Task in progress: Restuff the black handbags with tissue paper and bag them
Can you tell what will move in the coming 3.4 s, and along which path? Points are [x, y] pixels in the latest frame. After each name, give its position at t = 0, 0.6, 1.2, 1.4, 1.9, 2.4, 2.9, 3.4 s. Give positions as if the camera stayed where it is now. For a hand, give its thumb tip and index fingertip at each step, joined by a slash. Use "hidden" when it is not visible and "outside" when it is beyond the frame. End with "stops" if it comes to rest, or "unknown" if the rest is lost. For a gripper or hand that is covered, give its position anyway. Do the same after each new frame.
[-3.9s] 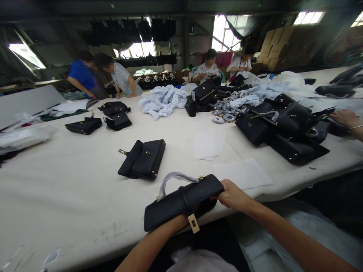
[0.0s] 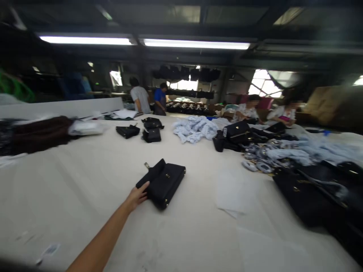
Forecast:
black handbag with gold clasp: [163, 184] [173, 212] [175, 247] [182, 260] [179, 244] [188, 257] [183, 257] [190, 262]
left hand: [146, 182]/[144, 185] [162, 212]/[162, 219] [149, 249]/[147, 259] [155, 262]/outside [163, 242]/[161, 241] [166, 255]/[165, 263] [165, 245]/[164, 239] [168, 253]/[158, 269]

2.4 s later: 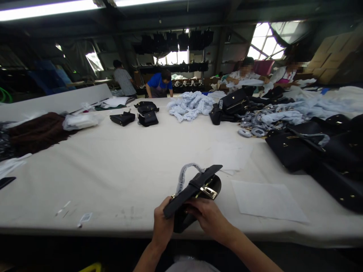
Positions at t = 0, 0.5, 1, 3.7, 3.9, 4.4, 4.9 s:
white padding sheet: hidden hidden hidden hidden [245, 192] [217, 194] [206, 218]
left hand: [178, 201]/[178, 206] [176, 196]/[175, 194] [179, 200]/[173, 211] [202, 207]/[206, 201] [198, 212]/[205, 200] [197, 211]/[204, 200] [192, 209]/[200, 198]
right hand: [192, 209]/[184, 205] [214, 191]/[204, 189] [210, 194]/[204, 190] unknown

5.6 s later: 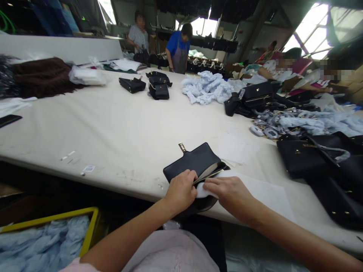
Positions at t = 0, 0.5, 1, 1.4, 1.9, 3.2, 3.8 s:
white padding sheet: [203, 190] [201, 196] [200, 191] [200, 188] [196, 185] hidden hidden
left hand: [190, 187]/[197, 182] [189, 188]/[191, 187] [188, 185]/[190, 185] [189, 179]/[188, 184] [189, 178]/[189, 185] unknown
right hand: [214, 187]/[207, 192] [210, 195]/[209, 200] unknown

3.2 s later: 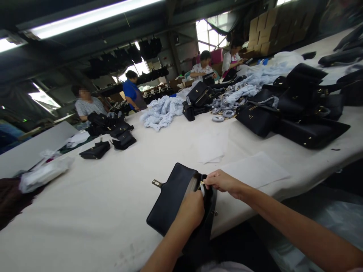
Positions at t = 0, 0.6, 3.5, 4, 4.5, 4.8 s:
black handbag with gold clasp: [183, 206] [185, 203] [196, 202] [195, 216] [192, 221] [194, 213]
right hand: [203, 180]/[208, 189] [208, 183]/[212, 191] [209, 184]/[208, 180] [224, 205]/[217, 203] [217, 205]/[218, 205] [219, 203]/[215, 200]

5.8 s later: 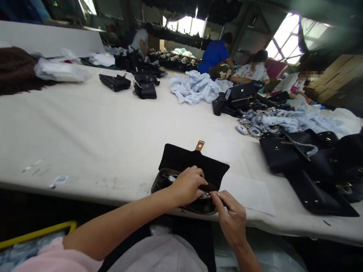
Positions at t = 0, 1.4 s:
left hand: [205, 193]/[209, 188] [167, 175]/[168, 183]
right hand: [214, 196]/[210, 197] [212, 204]/[214, 204]

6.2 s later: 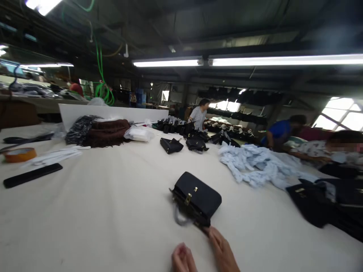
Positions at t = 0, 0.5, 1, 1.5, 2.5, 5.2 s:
black handbag with gold clasp: [197, 198] outside outside hidden hidden hidden

